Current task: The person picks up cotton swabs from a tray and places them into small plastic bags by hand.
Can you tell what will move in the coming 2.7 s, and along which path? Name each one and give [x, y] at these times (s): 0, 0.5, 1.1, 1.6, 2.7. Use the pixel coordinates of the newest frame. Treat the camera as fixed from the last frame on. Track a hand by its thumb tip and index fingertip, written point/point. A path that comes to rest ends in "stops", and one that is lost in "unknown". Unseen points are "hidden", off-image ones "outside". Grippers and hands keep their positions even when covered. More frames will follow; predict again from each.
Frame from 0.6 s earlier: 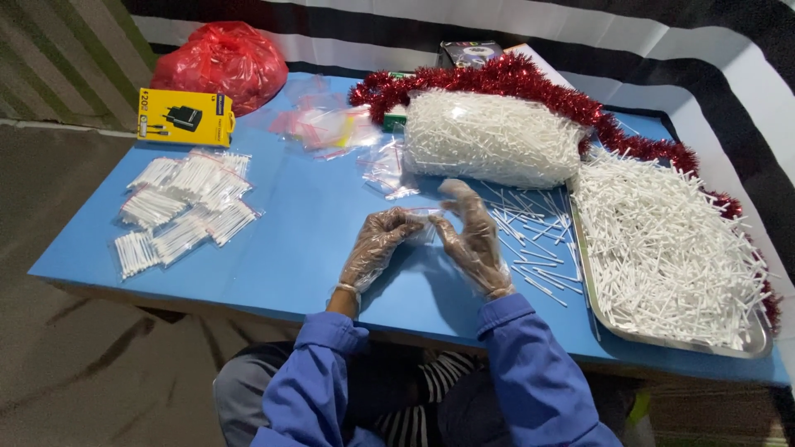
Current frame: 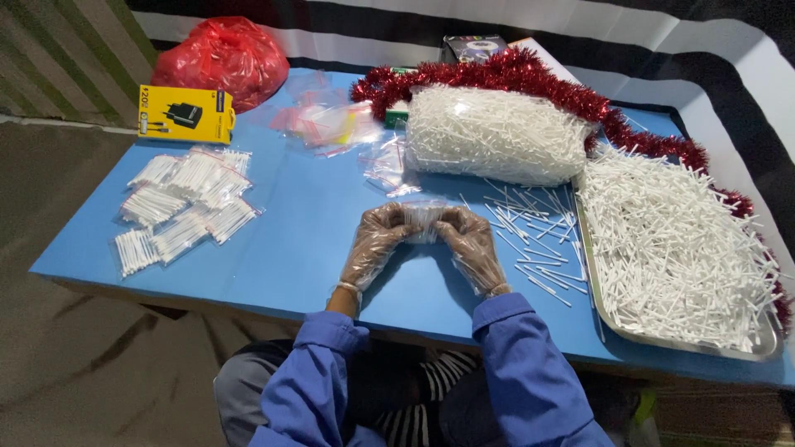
small clear bag of cotton swabs: [424, 221] [421, 218] [421, 217] [409, 210] [317, 197]
left hand: [427, 227]/[424, 215] [420, 225]/[415, 210] [424, 218]/[420, 211] [403, 215]/[401, 211] [302, 207]/[292, 192]
right hand: [434, 221]/[430, 214] [416, 232]/[423, 221] [426, 224]/[431, 220] [415, 222]/[423, 222] [327, 229]/[321, 210]

